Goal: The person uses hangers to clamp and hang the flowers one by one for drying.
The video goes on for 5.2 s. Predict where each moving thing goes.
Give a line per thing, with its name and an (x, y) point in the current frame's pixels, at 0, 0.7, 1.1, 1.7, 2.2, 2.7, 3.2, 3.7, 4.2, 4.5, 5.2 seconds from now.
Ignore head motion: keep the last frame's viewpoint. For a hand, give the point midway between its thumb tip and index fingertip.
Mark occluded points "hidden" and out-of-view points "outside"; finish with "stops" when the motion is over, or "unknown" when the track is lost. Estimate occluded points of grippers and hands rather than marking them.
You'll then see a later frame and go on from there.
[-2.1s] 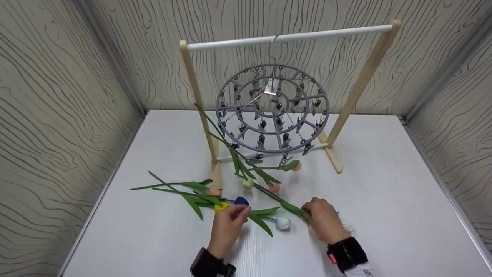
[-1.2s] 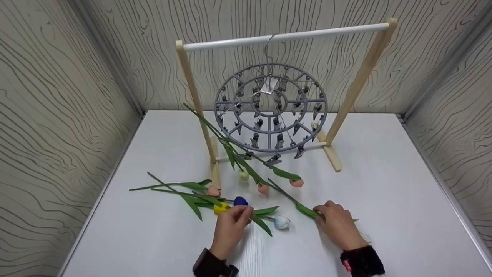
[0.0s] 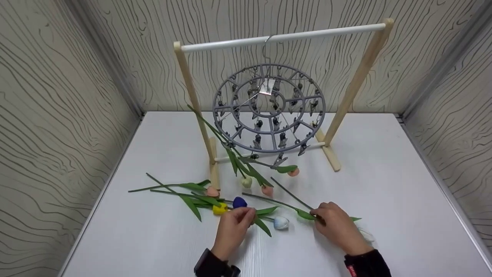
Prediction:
cream tulip: (295, 209) (289, 206) (283, 205) (280, 199) (277, 194) (271, 190) (270, 187) (279, 184) (275, 183) (271, 180) (263, 175)
left hand: (262, 217) (269, 206) (267, 200) (273, 196) (285, 195) (282, 198) (280, 193) (291, 190) (285, 189) (278, 184) (266, 175)
right hand: (319, 224) (318, 224) (312, 225) (305, 217) (299, 220) (319, 165) (314, 144) (317, 150) (312, 159) (306, 167) (297, 175)

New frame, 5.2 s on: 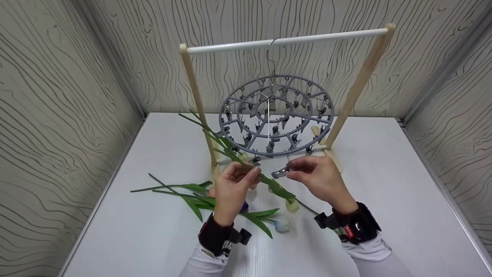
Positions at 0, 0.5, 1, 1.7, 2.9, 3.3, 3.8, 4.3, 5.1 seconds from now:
cream tulip: (259, 176) (260, 175) (262, 173) (263, 163) (267, 157) (272, 160) (286, 156) stops
left hand: (262, 176) (263, 173) (265, 171) (258, 176) (254, 186) (246, 190) (232, 203) (243, 216) (260, 222)
right hand: (292, 178) (289, 179) (288, 179) (290, 171) (300, 163) (314, 174) (323, 213) (326, 226) (327, 231)

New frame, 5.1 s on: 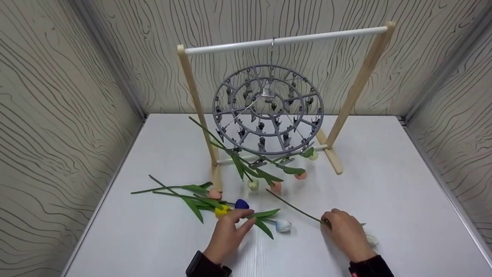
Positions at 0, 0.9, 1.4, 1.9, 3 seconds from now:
white and pale blue tulip: (320, 221) (297, 231) (289, 227) (285, 223) (277, 212)
left hand: (261, 223) (282, 222) (280, 220) (276, 214) (274, 210)
right hand: (328, 232) (308, 242) (303, 240) (299, 240) (325, 122)

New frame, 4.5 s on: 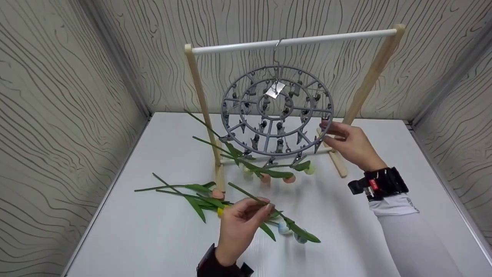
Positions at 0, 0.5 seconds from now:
left hand: (277, 211) (271, 202)
right hand: (327, 137) (307, 159)

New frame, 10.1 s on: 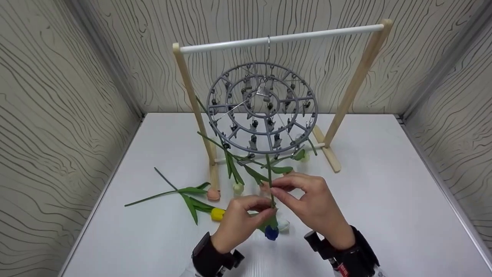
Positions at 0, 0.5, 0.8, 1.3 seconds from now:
right hand: (276, 195) (314, 162) (338, 123) (318, 111)

